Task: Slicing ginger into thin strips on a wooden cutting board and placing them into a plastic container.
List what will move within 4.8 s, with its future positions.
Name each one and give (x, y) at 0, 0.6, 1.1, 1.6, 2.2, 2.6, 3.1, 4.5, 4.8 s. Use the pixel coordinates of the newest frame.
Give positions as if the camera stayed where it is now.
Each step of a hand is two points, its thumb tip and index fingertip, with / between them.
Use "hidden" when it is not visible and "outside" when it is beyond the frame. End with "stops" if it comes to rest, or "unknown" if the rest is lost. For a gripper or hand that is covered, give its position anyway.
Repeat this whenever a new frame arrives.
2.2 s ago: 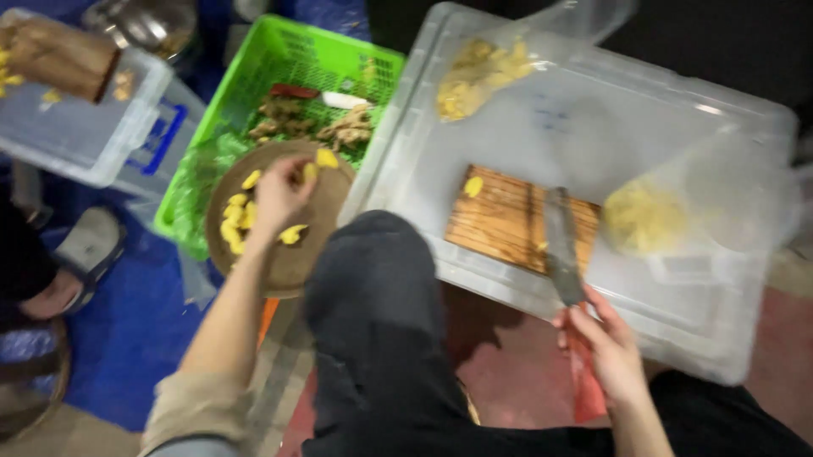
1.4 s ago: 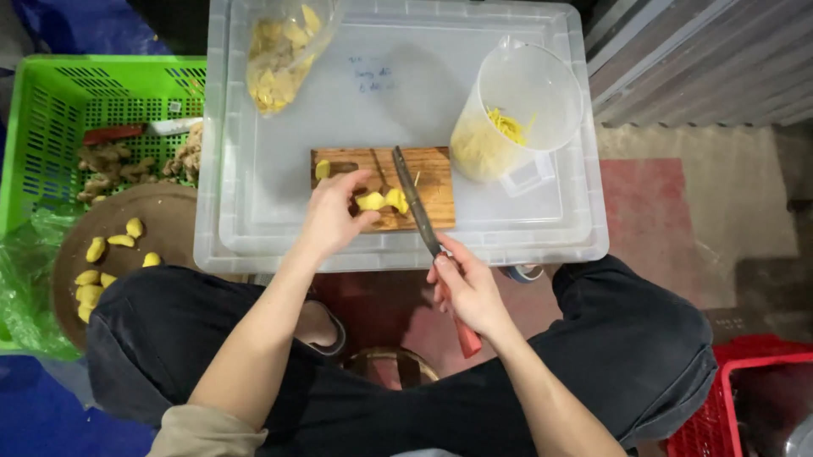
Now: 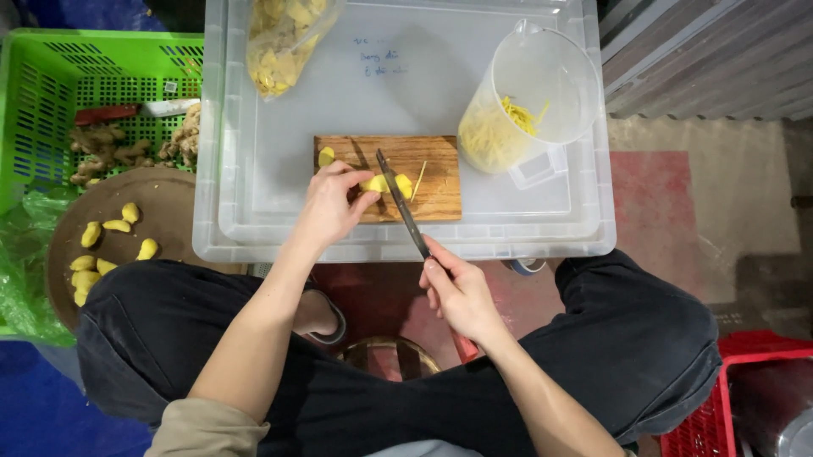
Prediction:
knife with red handle: (423, 251) (410, 241) (442, 230) (456, 233) (445, 239) (446, 238) (437, 244) (455, 234) (441, 246)
left hand: (375, 193)/(371, 177) (376, 196)/(374, 177) (374, 194)/(363, 164) (411, 205)/(402, 187) (394, 192)/(392, 176) (399, 197)/(381, 178) (388, 194)/(382, 181) outside (356, 196)/(370, 166)
right hand: (431, 265)/(423, 242) (413, 250)/(408, 231) (448, 241)/(444, 216) (462, 239)/(456, 217) (453, 246)/(446, 224) (452, 247)/(445, 224) (445, 256)/(437, 232) (461, 244)/(456, 222) (445, 253)/(442, 229)

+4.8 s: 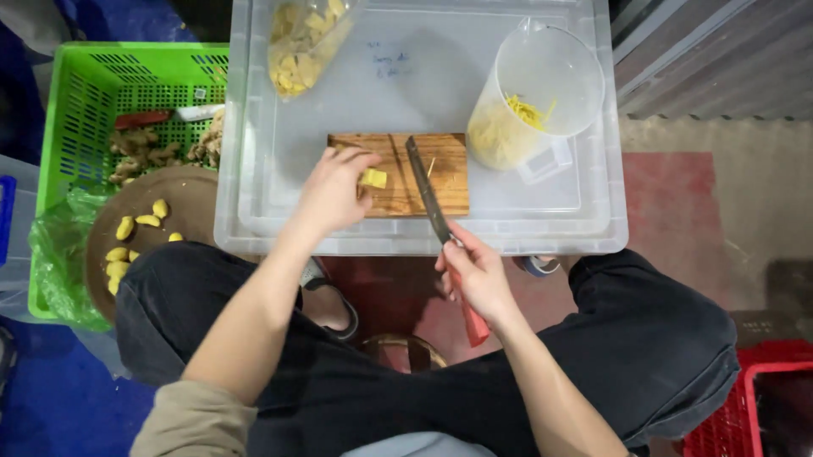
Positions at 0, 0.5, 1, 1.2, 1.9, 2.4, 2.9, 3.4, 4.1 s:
knife with red handle: (445, 237) (469, 254) (442, 254) (442, 252) (443, 247) (447, 248) (441, 248) (443, 237) (433, 243)
peeled ginger chunk: (373, 178) (390, 182) (391, 186) (393, 187) (408, 188) (399, 187) stops
left hand: (365, 189)/(378, 160) (395, 207)/(388, 175) (392, 209)/(386, 174) (399, 211)/(389, 169) (421, 209)/(410, 161) (403, 202)/(397, 155) (392, 192)/(390, 177) (389, 180)/(390, 168) (387, 184)/(384, 175)
right hand: (448, 244)/(446, 221) (473, 268)/(470, 242) (450, 266)/(446, 242) (448, 264)/(444, 241) (448, 260)/(445, 238) (451, 260)/(447, 238) (447, 266)/(445, 242) (454, 267)/(450, 237) (442, 276)/(435, 245)

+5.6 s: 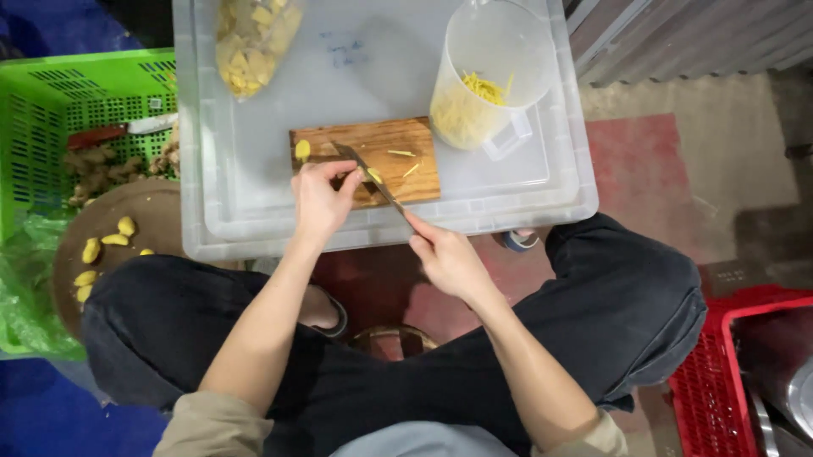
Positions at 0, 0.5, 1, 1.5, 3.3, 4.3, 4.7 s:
knife with red handle: (401, 212) (454, 218) (453, 211) (447, 211) hidden (437, 232) (430, 226)
peeled ginger chunk: (368, 175) (370, 179) (366, 179) (362, 178) (362, 178) (379, 195) (319, 143)
thin ginger offcut: hidden (408, 160) (407, 163) (131, 220) hidden hidden hidden
left hand: (363, 175)/(356, 164) (367, 166)/(372, 153) (404, 166)/(402, 157) (154, 224)/(133, 213) outside (379, 209)/(370, 188) (320, 155)/(313, 136)
right hand: (412, 240)/(402, 216) (449, 236)/(453, 208) (455, 228)/(460, 203) (445, 231)/(452, 202) unknown

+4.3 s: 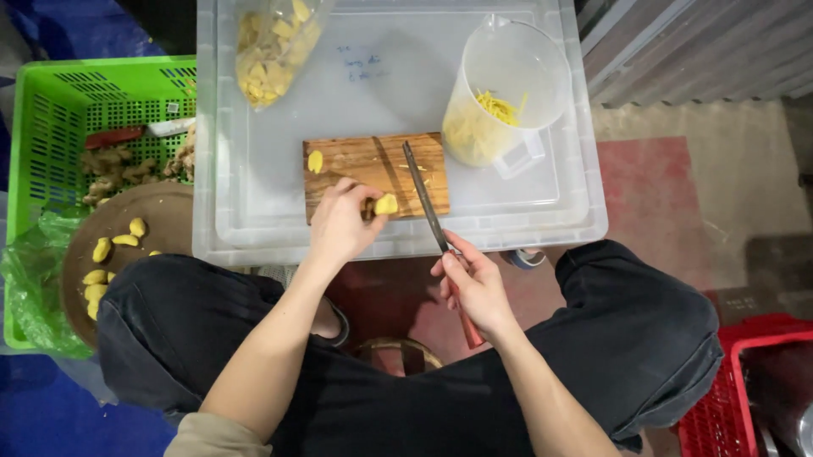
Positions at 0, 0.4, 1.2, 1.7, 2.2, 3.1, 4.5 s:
knife with red handle: (442, 244) (435, 237) (434, 241) (436, 243) (425, 243) (413, 246) (407, 248)
peeled ginger chunk: (385, 204) (329, 151) (406, 209) (366, 178) (344, 162) (377, 190) (375, 189)
left hand: (385, 218)/(376, 197) (328, 162)/(323, 143) (407, 227)/(395, 206) (456, 275)/(467, 259) (350, 178)/(338, 155) (370, 196)/(366, 188) (367, 196)/(367, 191)
right hand: (448, 256)/(445, 233) (443, 252)/(440, 230) (439, 260)/(438, 231) (441, 258)/(440, 233) (433, 258)/(431, 234) (425, 275)/(421, 247) (416, 275)/(411, 249)

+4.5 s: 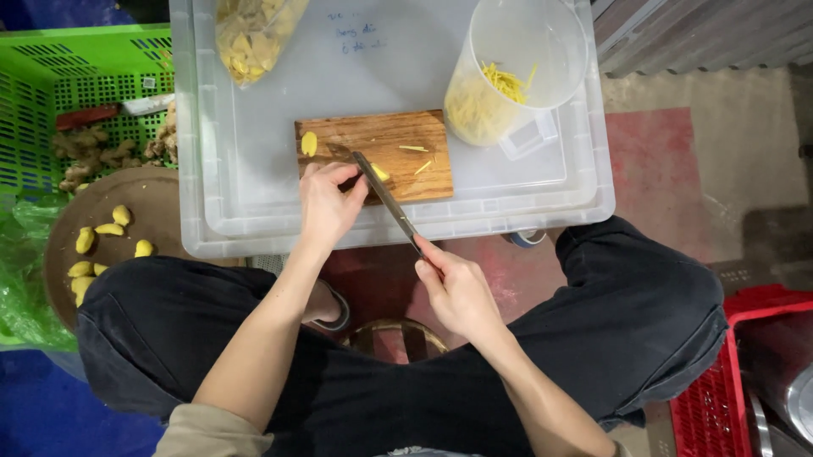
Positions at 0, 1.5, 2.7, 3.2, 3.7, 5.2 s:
knife with red handle: (412, 236) (446, 212) (412, 233) (399, 235) (422, 233) (419, 233)
peeled ginger chunk: (375, 173) (388, 185) (371, 177) (372, 177) (366, 180) hidden
left hand: (366, 180)/(367, 175) (394, 198)/(383, 170) (368, 180)/(364, 176) (365, 182)/(362, 176) (363, 187)/(365, 177) (366, 339)/(370, 320)
right hand: (423, 265)/(415, 237) (450, 227)/(452, 202) (428, 263)/(420, 237) (411, 262)/(404, 237) (428, 247)/(422, 225) (423, 251)/(422, 221)

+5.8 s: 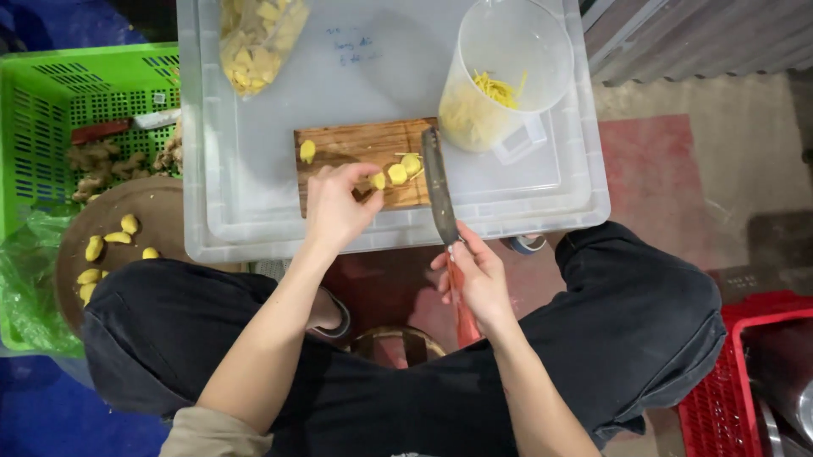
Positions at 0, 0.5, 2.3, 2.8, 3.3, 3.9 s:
knife with red handle: (450, 237) (451, 259) hidden hidden (452, 213) (445, 251)
peeled ginger chunk: (377, 182) (394, 173) outside hidden hidden hidden
thin round ginger slices: (404, 169) (407, 167) outside hidden hidden hidden
left hand: (382, 196)/(378, 174) (400, 186)/(396, 164) outside outside (65, 356)/(43, 346) (304, 197)/(300, 168)
right hand: (457, 245)/(453, 222) (462, 264)/(452, 243) unknown

